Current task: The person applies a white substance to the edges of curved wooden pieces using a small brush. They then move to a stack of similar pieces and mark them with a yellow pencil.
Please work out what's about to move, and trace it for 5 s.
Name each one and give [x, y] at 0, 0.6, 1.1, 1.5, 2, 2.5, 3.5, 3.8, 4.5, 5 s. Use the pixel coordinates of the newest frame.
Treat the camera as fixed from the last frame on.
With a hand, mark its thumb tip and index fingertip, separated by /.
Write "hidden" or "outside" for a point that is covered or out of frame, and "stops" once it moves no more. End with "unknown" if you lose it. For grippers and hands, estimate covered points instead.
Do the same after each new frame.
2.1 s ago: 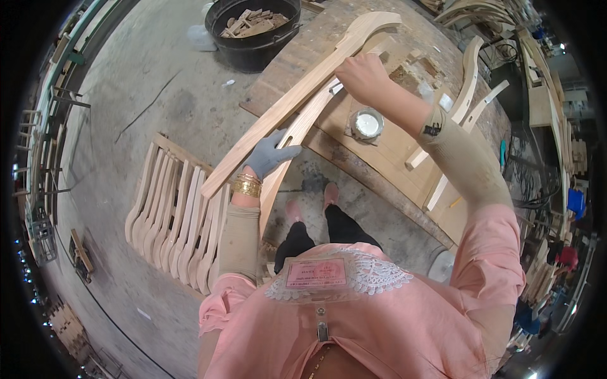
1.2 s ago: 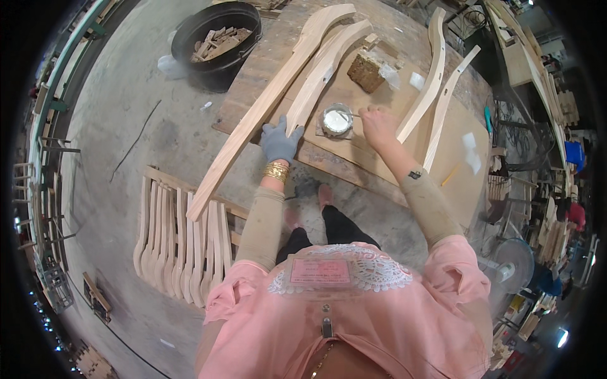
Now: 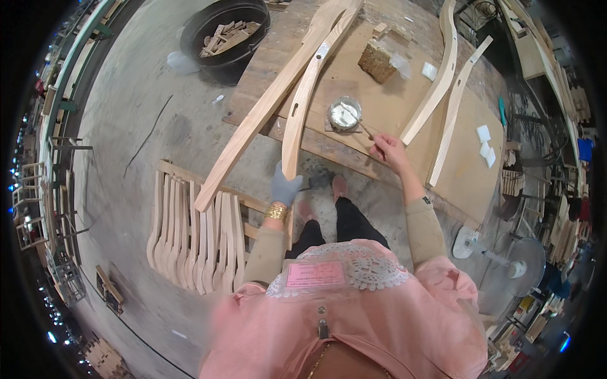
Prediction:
small thin glue brush: [363, 128] [366, 110] [313, 85] [304, 82] [298, 82] [299, 81] [408, 96] [476, 148] [493, 174] [486, 158]
curved wooden chair leg: [293, 128] [297, 120] [296, 120] [295, 121] [292, 119] [292, 119] [279, 108] [311, 72] [418, 69] [409, 68]
left hand: [302, 175]/[285, 158] [300, 173]/[283, 157] [302, 171]/[283, 154] [301, 171]/[285, 159] [297, 169]/[281, 157] [296, 169]/[282, 156] [286, 169]/[279, 152] [315, 148]/[309, 127] [418, 105]/[409, 91] [413, 98]/[399, 87]
right hand: [372, 137]/[371, 139] [387, 119]/[384, 118] [336, 67]/[335, 69] [314, 62]/[317, 65] [305, 63]/[308, 65] [307, 57]/[307, 58] [424, 119]/[423, 119] [467, 170]/[462, 170] [486, 186]/[482, 186] [482, 172]/[479, 174]

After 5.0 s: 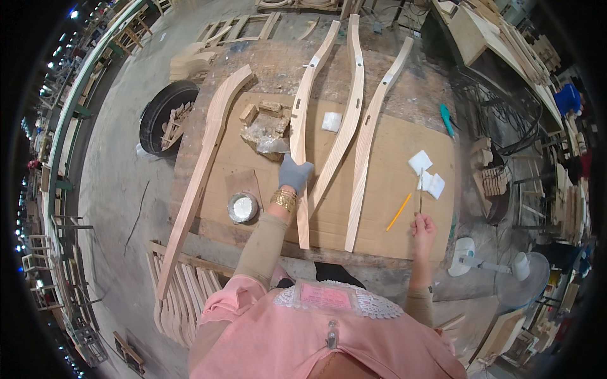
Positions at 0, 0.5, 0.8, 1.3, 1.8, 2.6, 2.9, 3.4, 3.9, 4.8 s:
small thin glue brush: [421, 194] [409, 188] [408, 185] [407, 189] [409, 181] [308, 199] [252, 213] [257, 209] [271, 208] [255, 198]
curved wooden chair leg: [298, 133] [296, 129] [296, 173] stops
curved wooden chair leg: [202, 166] [202, 166] [202, 166] [202, 166] [202, 166] [205, 169] [202, 164] [189, 244] [215, 276] [222, 286]
left hand: [310, 163]/[297, 154] [308, 163]/[286, 158] [333, 175]/[322, 159] [339, 180]/[330, 171] [345, 189]/[334, 161] [219, 175]/[203, 170] [216, 166]/[206, 164] [202, 263]/[194, 251] [226, 298]/[221, 286] [230, 305]/[225, 291]
right hand: [418, 213]/[415, 216] [408, 207]/[406, 211] [406, 204]/[404, 208] [407, 208]/[403, 210] [409, 200]/[406, 202] [316, 211]/[315, 209] [268, 217]/[268, 214] [270, 210]/[269, 208] [283, 217]/[283, 216] [274, 210]/[274, 210]

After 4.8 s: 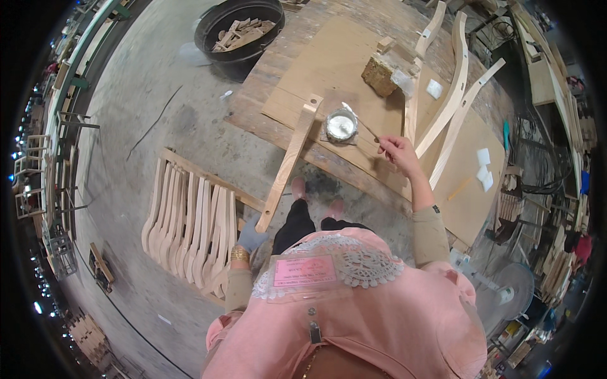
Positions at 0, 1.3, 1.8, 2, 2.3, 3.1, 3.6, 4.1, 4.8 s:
small thin glue brush: [361, 122] [336, 116] [335, 116] [331, 120] [336, 118] [336, 124] [337, 114] [337, 124] [335, 120]
right hand: [380, 140]/[375, 141] [359, 128]/[359, 123] [355, 130]/[355, 125] [352, 133]/[352, 128] [355, 132]/[354, 127] [357, 140]/[357, 134] [355, 128]/[355, 121] [357, 137]/[356, 131] [353, 134]/[353, 129]

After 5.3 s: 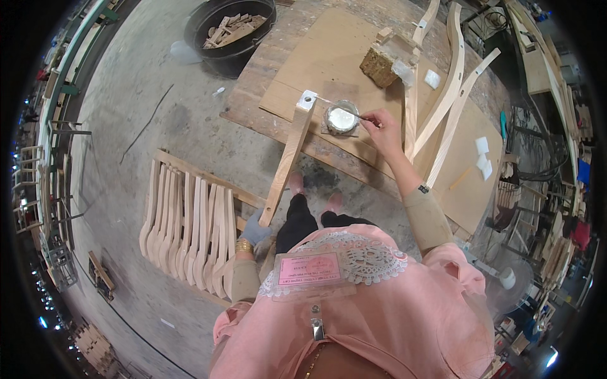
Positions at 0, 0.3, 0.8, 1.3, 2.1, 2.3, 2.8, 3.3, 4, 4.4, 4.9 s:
small thin glue brush: [341, 108] [338, 111] [350, 103] [353, 120] [365, 128] [342, 118] [337, 116] [333, 116] [339, 104] [326, 95] [327, 87]
left hand: [271, 227]/[267, 209] [270, 227]/[267, 209] [272, 227]/[268, 209] [272, 227]/[265, 208] [270, 228]/[263, 209] [269, 229]/[264, 210] [269, 228]/[264, 209] [269, 228]/[264, 210] [270, 228]/[265, 211] [266, 227]/[261, 209] [258, 224]/[254, 206]
right hand: [361, 121]/[362, 115] [361, 123]/[361, 117] [370, 119]/[370, 114] [375, 125]/[372, 122] [378, 140]/[372, 140] [368, 134]/[361, 134] [359, 130]/[358, 125] [358, 131]/[357, 125] [373, 107]/[370, 104] [338, 73]/[338, 76] [347, 67]/[344, 71]

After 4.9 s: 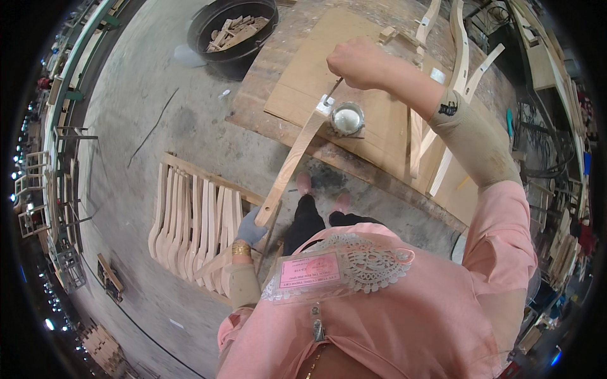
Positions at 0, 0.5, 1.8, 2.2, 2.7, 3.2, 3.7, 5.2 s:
small thin glue brush: [333, 90] [346, 86] [354, 125] [367, 132] [366, 136] [359, 107] [322, 77] [324, 68]
curved wooden chair leg: [267, 208] [265, 209] [303, 82] [294, 121] [290, 124] [277, 149] [273, 146] [271, 145]
left hand: [267, 226]/[263, 208] [264, 226]/[264, 208] [317, 88]/[296, 82] [289, 147]/[270, 142] [283, 165]/[277, 152] [265, 189]/[258, 174] [257, 188]/[253, 172] [252, 185]/[250, 172]
right hand: [352, 69]/[349, 74] [377, 71]/[372, 71] [369, 129]/[369, 127] [380, 145]/[380, 141] [377, 146]/[375, 147] [381, 120]/[378, 126] [343, 82]/[341, 88] [342, 77]/[341, 73]

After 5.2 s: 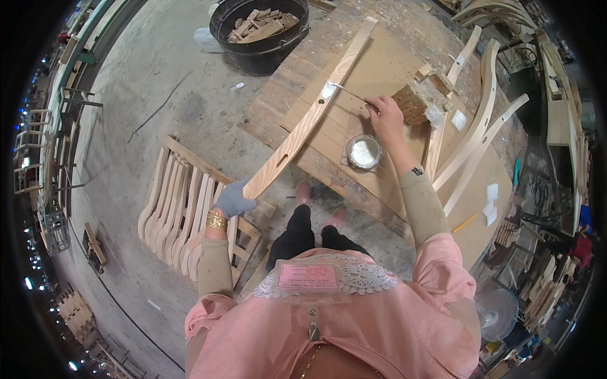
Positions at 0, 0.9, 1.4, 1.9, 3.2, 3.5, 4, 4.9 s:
small thin glue brush: [351, 93] [350, 96] [347, 98] [346, 101] [330, 95] [332, 94] [404, 126] [385, 165]
curved wooden chair leg: [281, 161] [278, 162] [278, 162] [279, 162] [280, 156] [282, 156] [285, 160] [305, 153]
left hand: [256, 200]/[255, 185] [255, 200]/[253, 185] [254, 200]/[253, 185] [256, 200]/[253, 185] [246, 199]/[245, 181] [245, 198]/[245, 180] [262, 202]/[260, 183] [286, 207]/[278, 185]
right hand: [367, 107]/[367, 101] [368, 109]/[367, 105] [366, 112]/[365, 108] [367, 114]/[364, 109] [342, 81]/[342, 82] [351, 81]/[350, 81] [420, 131]/[417, 128] [396, 178]/[397, 173]

